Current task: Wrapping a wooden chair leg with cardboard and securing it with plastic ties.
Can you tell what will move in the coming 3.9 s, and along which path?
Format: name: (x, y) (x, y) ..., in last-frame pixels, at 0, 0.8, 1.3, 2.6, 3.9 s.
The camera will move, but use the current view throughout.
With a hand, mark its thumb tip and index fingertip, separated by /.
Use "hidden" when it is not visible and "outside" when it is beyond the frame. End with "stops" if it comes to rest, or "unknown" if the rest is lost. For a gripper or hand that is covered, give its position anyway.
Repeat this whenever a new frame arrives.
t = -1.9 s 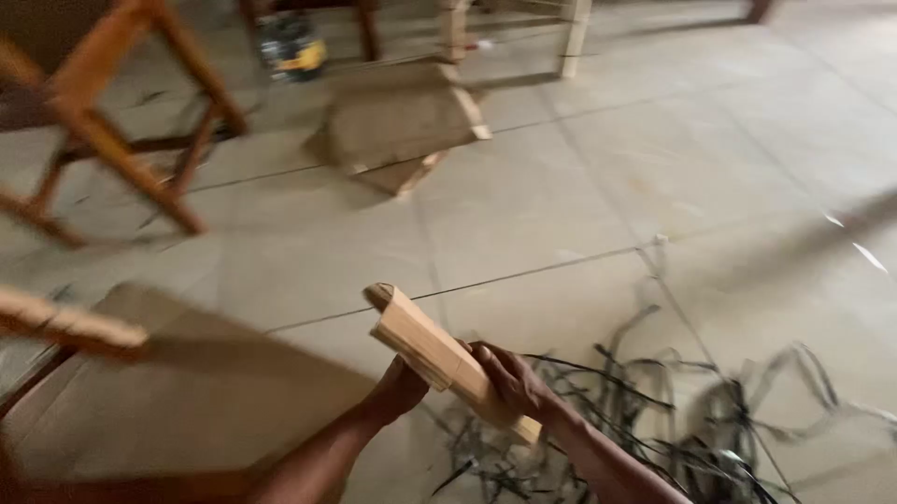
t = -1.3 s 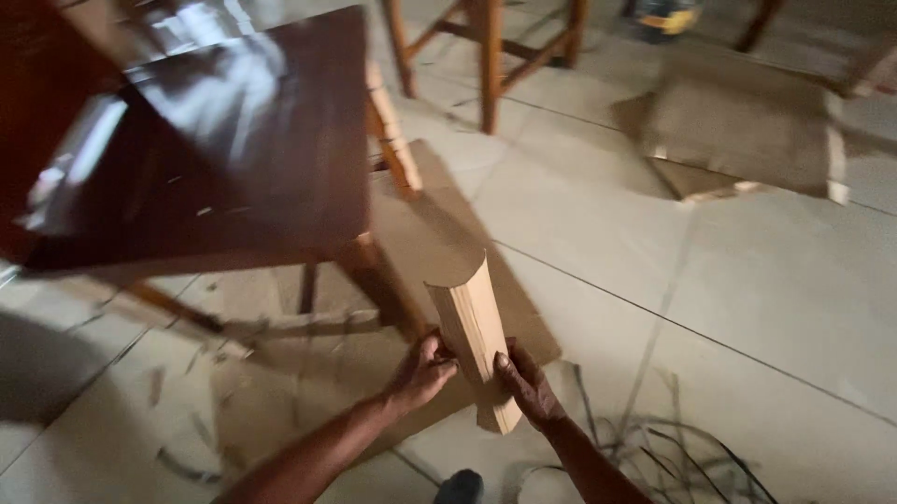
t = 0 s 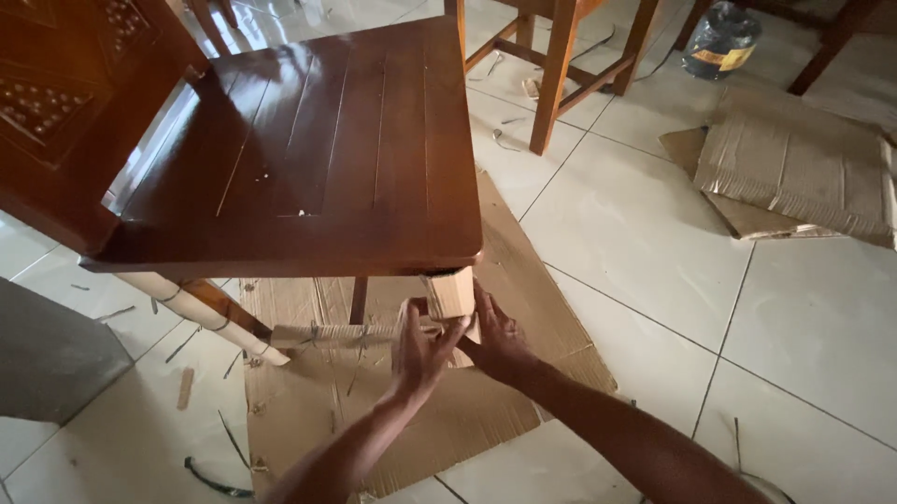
curved cardboard sleeve: (454, 308) (450, 308) (441, 332) (455, 349) (470, 353)
left hand: (468, 323)/(437, 309) (492, 315)/(465, 284) (468, 348)/(450, 313) (455, 386)/(432, 365) (602, 438)/(583, 441)
right hand: (449, 339)/(467, 278) (460, 324)/(450, 305) (430, 360)/(452, 321) (451, 389)/(476, 331) (654, 432)/(669, 422)

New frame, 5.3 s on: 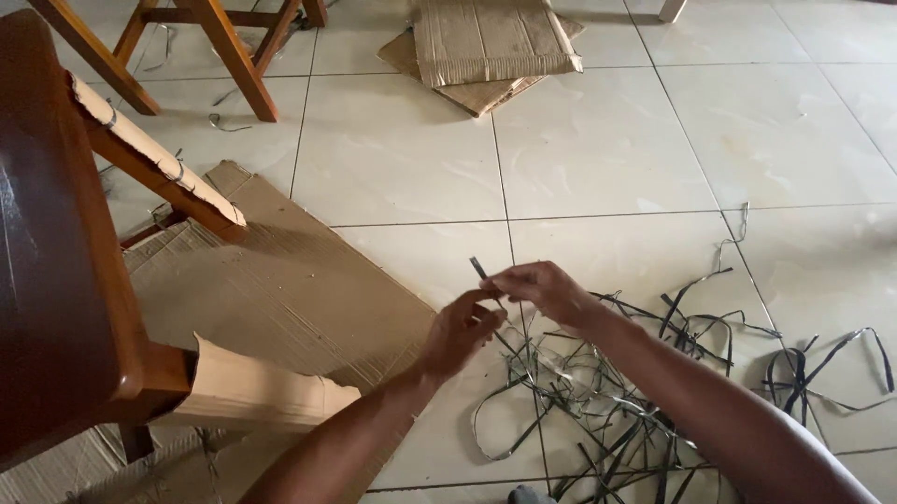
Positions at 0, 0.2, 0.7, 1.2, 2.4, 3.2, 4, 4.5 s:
black plastic strip: hidden hidden hidden hidden hidden hidden (553, 341) (490, 299)
left hand: (501, 316)/(496, 300) (494, 303)/(493, 303) (469, 309)/(468, 313) (492, 350)/(490, 348) (480, 335)/(477, 318) (513, 362)/(513, 367) (539, 365)/(530, 346) (468, 312)/(477, 321)
right hand: (495, 283)/(488, 282) (479, 273)/(467, 268) (538, 341)/(538, 352) (620, 364)/(630, 380) (476, 301)/(471, 300) (554, 345)/(560, 352) (570, 353)/(573, 354) (518, 296)/(513, 313)

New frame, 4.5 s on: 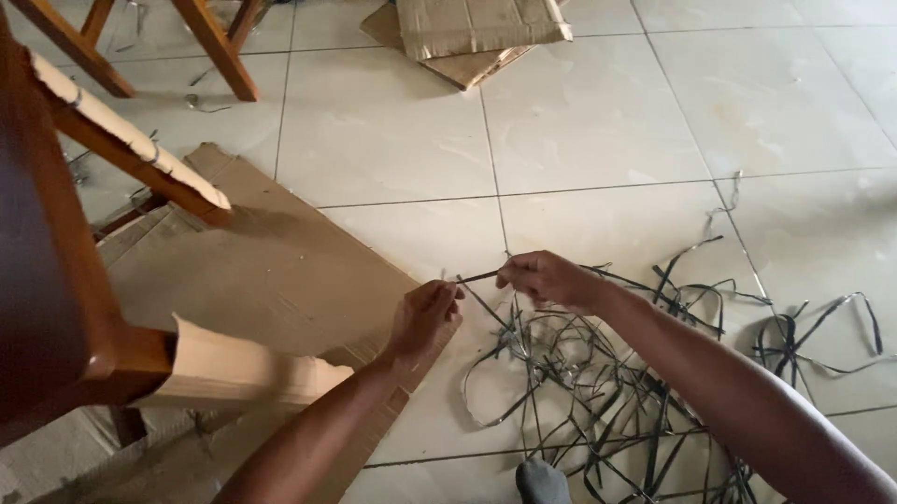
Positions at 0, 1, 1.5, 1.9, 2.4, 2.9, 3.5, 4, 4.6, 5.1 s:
short black plastic tie: hidden hidden hidden hidden hidden hidden (508, 277) (498, 232) (393, 274) (335, 279)
small tangle of plastic ties: (558, 353) (558, 353) (558, 353) (558, 353) (547, 312) (482, 275) (453, 267) stops
left hand: (456, 291)/(465, 300) (509, 365)/(514, 371) (506, 474)/(532, 447) (460, 478)/(453, 490) (476, 467)/(500, 433) (469, 411)/(473, 392) (438, 365)/(437, 353) (427, 334)/(429, 323) (391, 283)/(391, 276) (302, 390)/(283, 389)
right hand: (506, 273)/(501, 291) (628, 477)/(627, 460) (600, 330)/(585, 303) (551, 377)/(574, 333) (530, 288)/(543, 297) (478, 243)/(478, 244) (504, 284)/(511, 287) (497, 239)/(501, 237) (396, 281)/(399, 279) (341, 283)/(350, 292)

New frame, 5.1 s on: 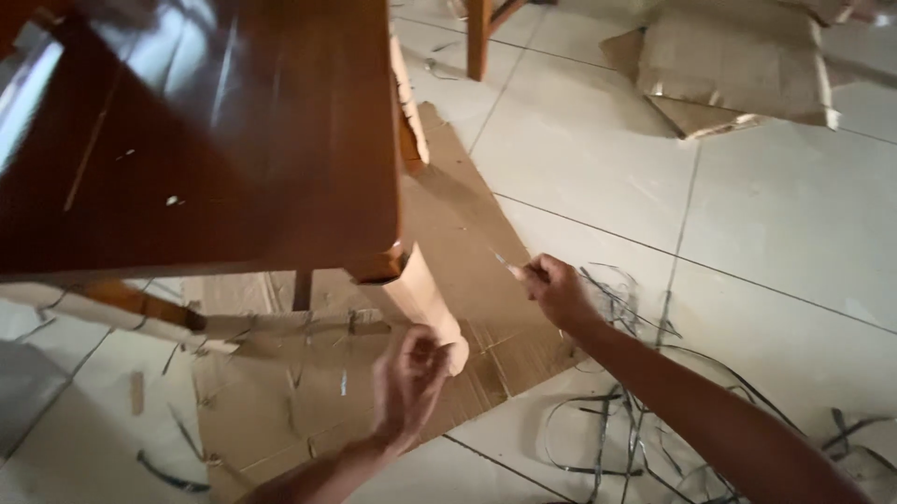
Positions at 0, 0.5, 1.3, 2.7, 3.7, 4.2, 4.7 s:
curved cardboard sleeve: (421, 305) (397, 296) (401, 283) (391, 286) (381, 289) stops
short black plastic tie: (513, 269) (424, 265) (427, 236) (357, 276) (379, 284) (386, 294) (395, 299)
left hand: (454, 349)/(438, 339) (408, 291)/(378, 267) (430, 279)/(403, 248) (332, 279)/(337, 283) (382, 296)/(379, 298) (391, 309)/(397, 308) (401, 313)/(400, 307)
right hand: (518, 275)/(519, 286) (411, 306)/(409, 261) (432, 232)/(425, 228) (373, 282)/(384, 241) (404, 293)/(401, 293) (399, 325)/(392, 313) (410, 298)/(404, 297)

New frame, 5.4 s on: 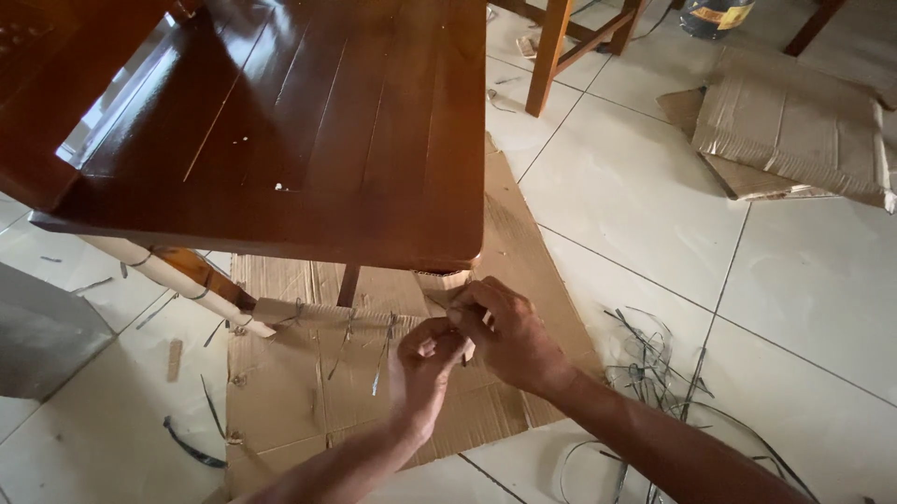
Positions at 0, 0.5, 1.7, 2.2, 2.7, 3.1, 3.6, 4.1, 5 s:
short black plastic tie: (455, 314) (455, 308) (457, 305) (447, 304) (451, 308) (453, 308) (454, 300) stops
left hand: (467, 338)/(469, 334) (454, 328)/(456, 323) (450, 322)/(447, 312) (448, 324)/(447, 315) (453, 315)/(444, 313) (443, 315)/(438, 317) (438, 317)/(437, 316) (459, 326)/(461, 322) (457, 319)/(460, 319)
right hand: (458, 316)/(459, 315) (468, 316)/(465, 316) (470, 314)/(471, 303) (478, 321)/(465, 308) (469, 320)/(462, 316) (474, 317)/(465, 314) (490, 298)/(489, 297) (486, 286)/(489, 291) (468, 316)/(466, 312)

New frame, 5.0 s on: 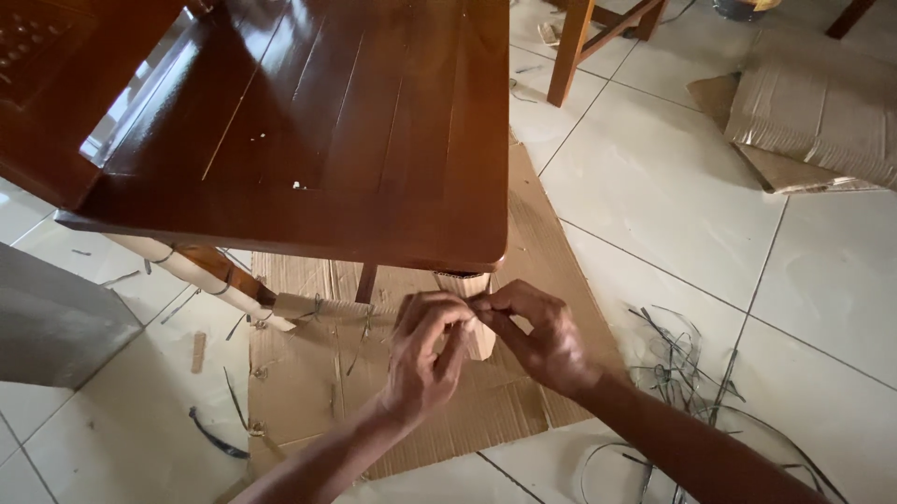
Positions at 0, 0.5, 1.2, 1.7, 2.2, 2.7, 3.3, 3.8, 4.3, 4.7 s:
left hand: (471, 320)/(474, 320) (463, 308)/(473, 301) (462, 302)/(472, 305) (465, 304)/(470, 307) (465, 309)/(470, 306) (466, 306)/(470, 306) (460, 298)/(459, 298) (464, 321)/(448, 312) (510, 397)/(494, 401) (589, 423)/(579, 413)
right hand: (482, 317)/(480, 312) (483, 311)/(483, 309) (485, 308)/(494, 305) (491, 306)/(486, 309) (481, 317)/(480, 312) (479, 314)/(479, 310) (499, 328)/(504, 325) (539, 363)/(539, 358) (666, 342)/(665, 344) (691, 368)/(692, 373)

